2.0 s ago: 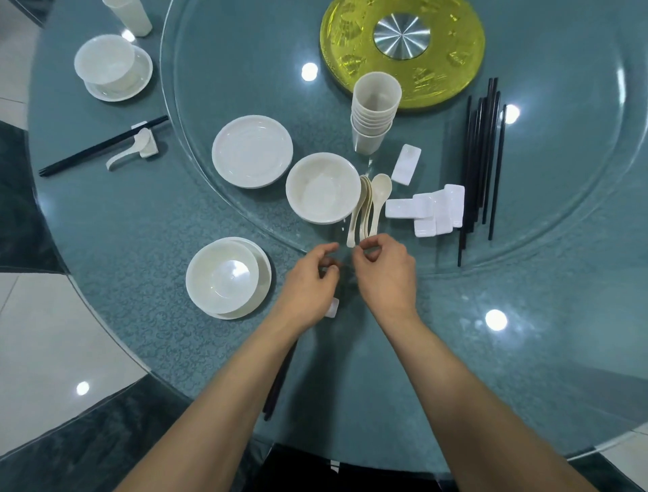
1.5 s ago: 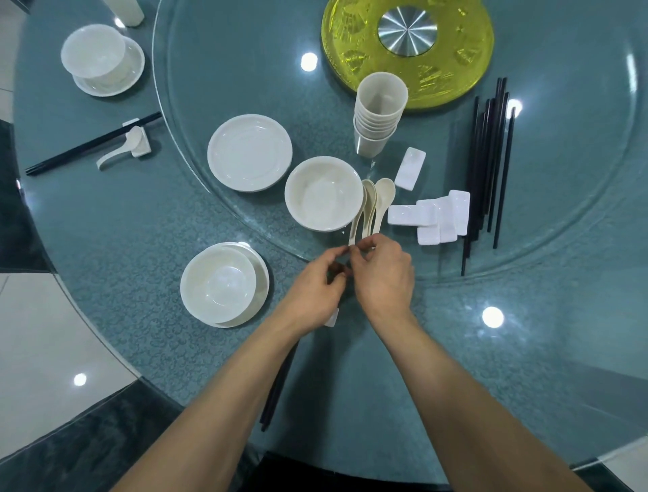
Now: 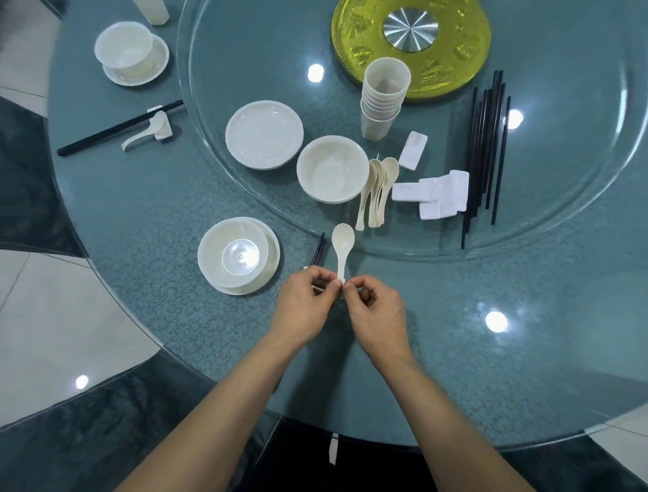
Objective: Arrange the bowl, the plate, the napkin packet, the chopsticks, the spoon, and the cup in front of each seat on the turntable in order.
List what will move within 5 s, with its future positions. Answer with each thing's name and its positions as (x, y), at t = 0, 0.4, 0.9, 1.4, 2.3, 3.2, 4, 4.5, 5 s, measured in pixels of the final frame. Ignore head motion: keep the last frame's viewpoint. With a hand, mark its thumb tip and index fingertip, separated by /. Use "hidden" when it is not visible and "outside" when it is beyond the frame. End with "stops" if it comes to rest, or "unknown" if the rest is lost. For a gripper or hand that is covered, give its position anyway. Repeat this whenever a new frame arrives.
white soup spoon: (342, 254) (346, 279) (330, 297) (329, 298) (329, 303) stops
white cup: (387, 82) (387, 82) (387, 82) (387, 82) (387, 82) (387, 82) (387, 77) (388, 78) (392, 50)
left hand: (338, 281)/(340, 284) (337, 305)/(337, 312) (321, 314)/(322, 301) (321, 311)/(322, 300) (354, 253)/(360, 247) (374, 120)/(365, 112) (377, 108)/(367, 76) (383, 104)/(374, 67) (395, 87)/(375, 64)
right hand: (347, 283)/(343, 293) (343, 297)/(345, 304) (332, 312)/(332, 320) (330, 310)/(332, 325) (380, 240)/(380, 253) (400, 109)/(404, 117) (366, 91)/(400, 60) (366, 87)/(404, 62) (367, 66)/(410, 31)

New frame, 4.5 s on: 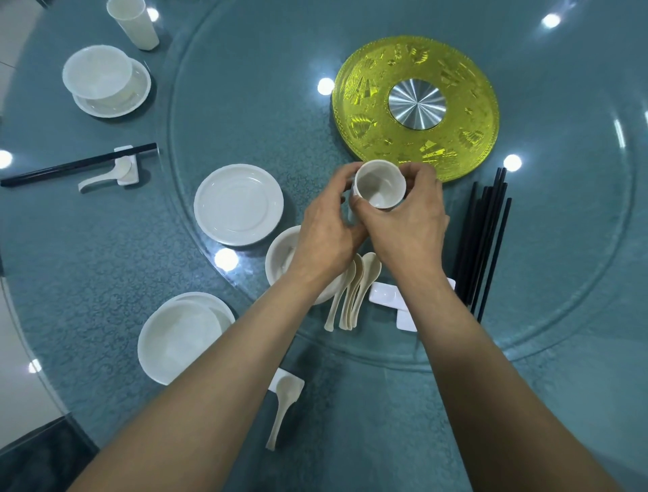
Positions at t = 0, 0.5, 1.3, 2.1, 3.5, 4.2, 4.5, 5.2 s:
white cup: (380, 187) (385, 172) (298, 186) (155, 236) (141, 270) stops
left hand: (371, 213)/(365, 171) (384, 209)/(368, 169) (300, 224)/(272, 179) (134, 277)/(119, 234) (109, 300)/(108, 274) (128, 317)/(129, 283) (182, 326)/(193, 292) (255, 357)/(269, 317)
right hand: (353, 194)/(400, 170) (355, 185)/(408, 151) (272, 200)/(312, 164) (168, 228)/(163, 227) (149, 277)/(137, 283) (194, 302)/(200, 286) (246, 328)/(251, 312) (340, 378)/(352, 355)

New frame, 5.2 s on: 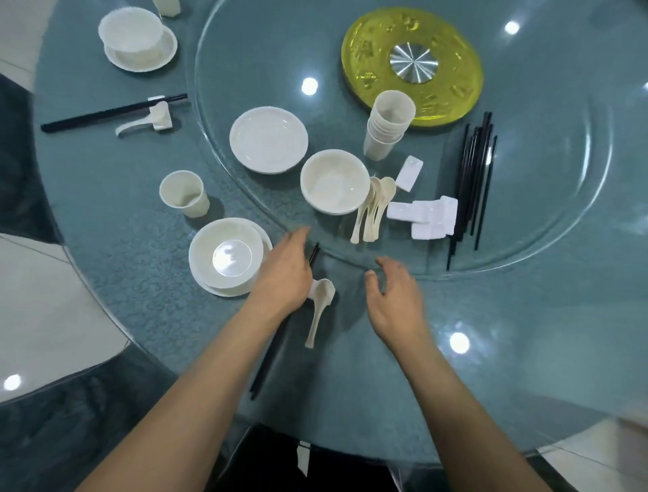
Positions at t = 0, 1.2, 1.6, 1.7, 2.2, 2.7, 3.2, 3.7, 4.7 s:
glass turntable with yellow hub: (413, 63) (413, 63) (414, 63) (413, 62) (412, 65) (410, 62) (409, 61) (406, 61) (421, 85)
left hand: (295, 257)/(303, 228) (308, 270)/(300, 270) (313, 259)/(315, 238) (319, 258)/(320, 235) (367, 270)/(354, 258) (414, 295)/(404, 273) (423, 302)/(420, 275) (440, 308)/(443, 283) (497, 342)/(494, 313)
right hand: (369, 272)/(375, 260) (374, 277)/(380, 256) (382, 285)/(387, 261) (386, 286)/(391, 261) (416, 295)/(424, 271) (444, 303)/(460, 273) (453, 306)/(470, 272) (458, 302)/(473, 270) (532, 347)/(548, 316)

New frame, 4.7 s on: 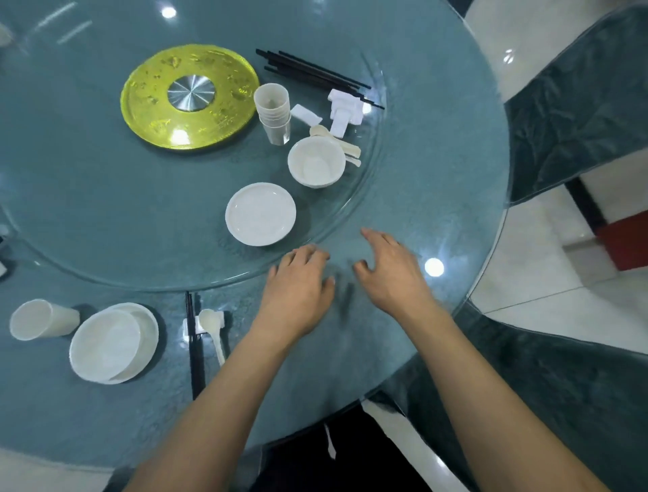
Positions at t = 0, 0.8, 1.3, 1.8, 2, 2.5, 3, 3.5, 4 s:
left hand: (331, 276)/(325, 254) (491, 379)/(489, 333) outside outside outside outside outside outside outside
right hand: (360, 262)/(366, 231) (518, 386)/(537, 335) outside outside outside outside outside outside outside

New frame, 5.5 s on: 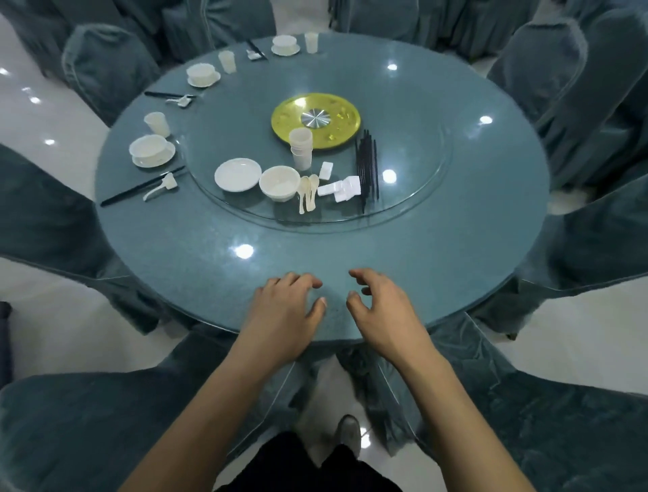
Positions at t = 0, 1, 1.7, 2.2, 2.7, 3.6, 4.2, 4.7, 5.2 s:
left hand: (324, 295)/(320, 278) (271, 208)/(270, 202) (255, 201)/(255, 200) (257, 193)/(257, 194) (243, 185)/(243, 192) (227, 185)/(223, 194) (226, 186)/(225, 195) (216, 184)/(219, 192) (214, 189)/(219, 197)
right hand: (350, 291)/(350, 270) (300, 210)/(300, 199) (289, 199)/(290, 193) (289, 184)/(290, 182) (291, 178)/(293, 179) (292, 180)/(302, 186) (296, 183)/(303, 191) (297, 178)/(305, 181) (300, 178)/(302, 189)

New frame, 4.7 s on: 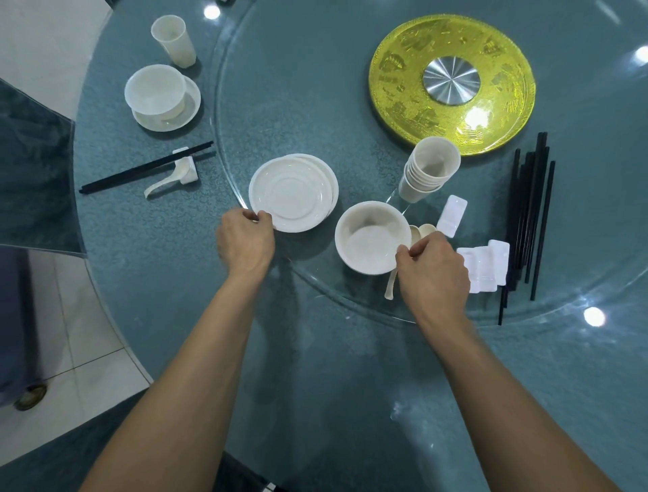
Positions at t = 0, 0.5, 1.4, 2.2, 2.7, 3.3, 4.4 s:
small white plate: (291, 194) (287, 206) (284, 233) (274, 267) (269, 286) (263, 314) (254, 324)
white bowl: (373, 237) (379, 231) (368, 223) (298, 254) (265, 283) (265, 302) (255, 314)
left hand: (259, 212)/(262, 220) (254, 223)/(260, 231) (251, 251)/(258, 263) (244, 284)/(250, 287) (232, 299)/(238, 301) (225, 320)/(230, 321) (216, 330)/(221, 321)
right hand: (404, 244)/(417, 249) (409, 244)/(406, 261) (400, 238)/(394, 254) (333, 262)/(332, 285) (297, 282)/(302, 303) (313, 303)/(310, 297) (302, 321)/(293, 314)

